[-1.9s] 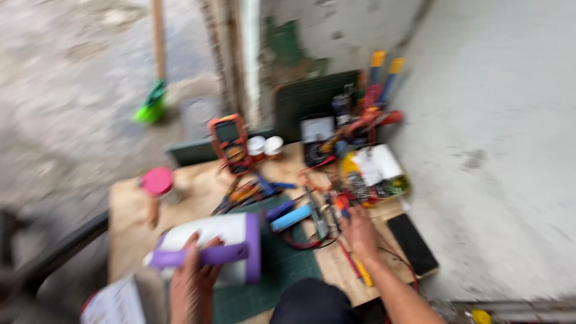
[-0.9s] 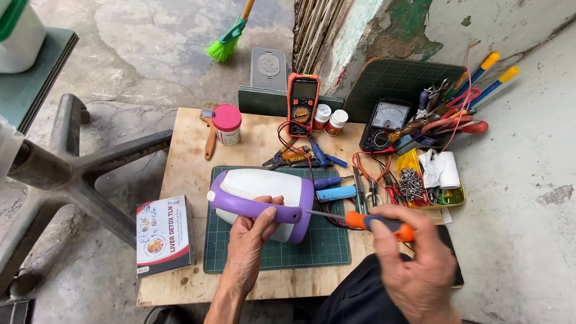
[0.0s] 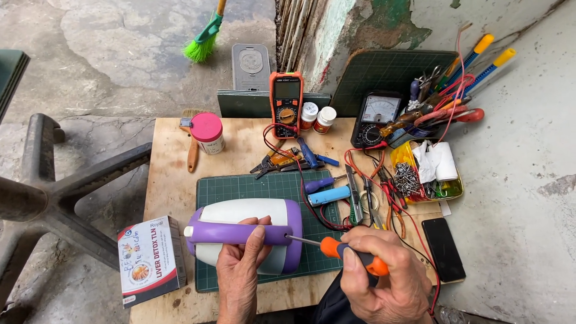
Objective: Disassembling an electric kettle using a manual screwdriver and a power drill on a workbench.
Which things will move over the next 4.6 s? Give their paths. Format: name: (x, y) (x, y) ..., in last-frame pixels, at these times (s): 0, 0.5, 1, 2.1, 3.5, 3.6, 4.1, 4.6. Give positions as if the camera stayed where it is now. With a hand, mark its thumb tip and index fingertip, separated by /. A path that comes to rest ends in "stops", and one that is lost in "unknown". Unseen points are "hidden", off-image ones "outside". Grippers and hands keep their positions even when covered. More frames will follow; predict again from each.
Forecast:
white and purple electric kettle: (246, 235) (244, 239) (244, 240) (245, 240) (245, 246) (247, 244) (245, 284) (239, 283)
screwdriver with orange and dark blue handle: (335, 248) (338, 214) (303, 220) (295, 226) hidden hidden (253, 287) (210, 247)
left hand: (259, 231)/(258, 218) (260, 231)/(259, 218) (260, 232)/(257, 219) (261, 231)/(259, 219) (261, 266)/(257, 253) (277, 252)/(266, 241) (249, 264)/(244, 271) (231, 268)/(249, 278)
right hand: (352, 251)/(359, 241) (343, 199)/(361, 189) (273, 212)/(303, 216) (272, 222)/(295, 223) (271, 289)/(300, 298) (287, 282)/(303, 283) (254, 296)/(248, 281) (211, 239)/(202, 220)

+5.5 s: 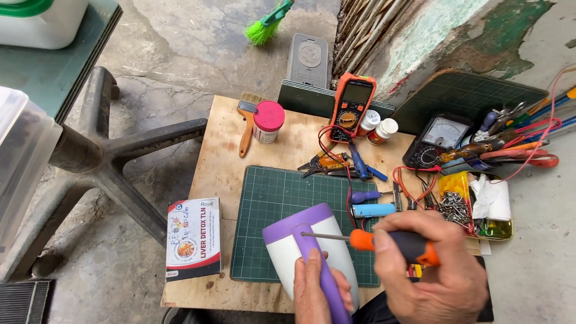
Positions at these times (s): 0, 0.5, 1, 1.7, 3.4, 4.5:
white and purple electric kettle: (312, 263) (320, 263) (320, 264) (341, 273) (350, 275) (338, 270)
screwdriver with orange and dark blue handle: (369, 240) (387, 247) (381, 238) (390, 224) hidden (383, 218)
left hand: (311, 251)/(326, 260) (334, 253)/(346, 256) (339, 253)/(349, 262) (347, 243)/(341, 221) (346, 243)/(345, 239) (353, 252)/(325, 207)
right hand: (384, 228)/(394, 220) (401, 237)/(409, 232) (388, 239)/(391, 224) (401, 229)/(389, 221) unknown

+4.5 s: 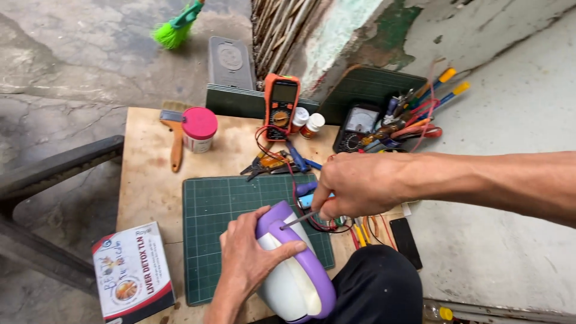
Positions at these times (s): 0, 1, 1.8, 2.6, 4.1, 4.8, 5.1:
screwdriver with orange and dark blue handle: (324, 207) (314, 213) (308, 221) (314, 214) (325, 222) (324, 230) (328, 209)
left hand: (304, 245)/(270, 208) (304, 242)/(272, 206) (305, 242)/(273, 205) (302, 228)/(300, 220) (299, 227)/(301, 221) (304, 231)/(300, 220) (299, 229)/(300, 222)
right hand: (324, 214)/(317, 217) (326, 216)/(337, 213) (325, 217)/(333, 220) (310, 219)/(339, 207) (328, 233)/(339, 221) (331, 234)/(340, 224) (320, 223)/(331, 203)

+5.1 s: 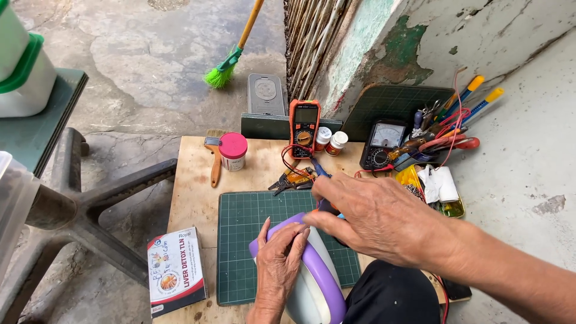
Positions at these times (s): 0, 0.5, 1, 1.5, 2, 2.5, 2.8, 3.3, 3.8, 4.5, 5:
screwdriver with orange and dark blue handle: (320, 211) (317, 214) (321, 217) (318, 221) (312, 222) (310, 225) (314, 218) (315, 219) (314, 223) stops
left hand: (307, 235)/(310, 229) (308, 235)/(310, 230) (310, 234)/(313, 229) (310, 235)/(311, 229) (314, 241)/(290, 219) (317, 254)/(290, 229) (317, 254)/(291, 229) (316, 254)/(291, 229) (317, 253)/(293, 229) stops
right hand: (312, 222)/(323, 206) (315, 223)/(322, 208) (323, 220)/(327, 202) (309, 216)/(328, 197) (308, 217)/(331, 208) (308, 222)/(322, 212) (303, 212)/(327, 199) (305, 208)/(324, 200) (322, 221)/(306, 212) (303, 217)/(319, 215) (323, 213)/(314, 211)

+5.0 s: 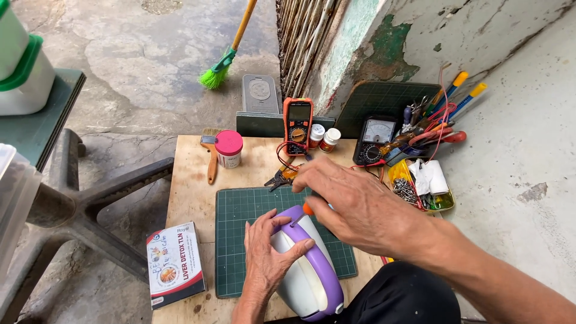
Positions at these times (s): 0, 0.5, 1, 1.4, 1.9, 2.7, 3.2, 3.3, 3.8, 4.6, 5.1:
white and purple electric kettle: (302, 264) (302, 265) (302, 265) (302, 265) (302, 265) (289, 249) (288, 249) (288, 249) (287, 250) (317, 242) (286, 236)
screwdriver with orange and dark blue handle: (309, 208) (309, 208) (312, 199) (317, 200) (375, 183) (320, 230) (325, 228) (325, 228) (330, 226) (407, 187) (358, 202)
left hand: (311, 244)/(291, 222) (312, 245)/(293, 224) (311, 246)/(292, 226) (305, 239)/(294, 225) (290, 225)/(291, 228) (248, 181)/(245, 179) (246, 169)/(243, 164) (243, 171)/(240, 163) (258, 235)/(266, 235) (266, 213)/(274, 213) (218, 231)/(233, 228)
right hand: (314, 198)/(305, 197) (321, 208)/(301, 198) (305, 199)/(311, 187) (321, 193)/(324, 193) (382, 215)/(386, 200) (318, 252)/(326, 239) unknown

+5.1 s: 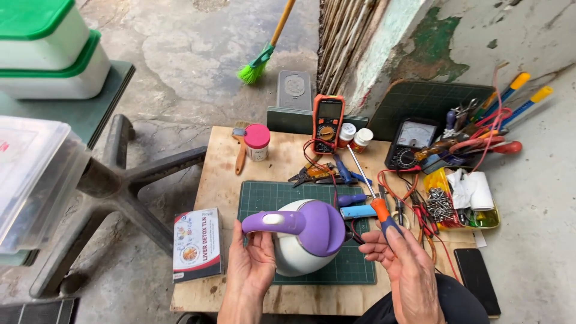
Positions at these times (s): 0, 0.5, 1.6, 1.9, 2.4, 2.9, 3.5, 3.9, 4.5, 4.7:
white and purple electric kettle: (301, 236) (289, 239) (288, 236) (285, 236) (286, 237) (287, 238) (300, 232) stops
screwdriver with orange and dark blue handle: (380, 210) (405, 192) (322, 259) hidden hidden hidden (321, 284) hidden hidden hidden
left hand: (237, 221)/(251, 221) (219, 252)/(242, 261) (260, 222)/(266, 223) (261, 220)/(264, 223) (258, 225)/(266, 222) (262, 229)/(267, 226) (303, 259)/(301, 261) (307, 259)/(302, 261) (307, 261)/(302, 264) (308, 260)/(303, 266)
right hand: (394, 229)/(385, 218) (414, 212)/(406, 203) (292, 254)/(321, 208) (288, 260)/(318, 212) (287, 259)/(317, 211) (291, 258)/(315, 209) (318, 252)/(338, 220) (300, 286)/(323, 257) (299, 293)/(322, 256) (297, 293)/(322, 256)

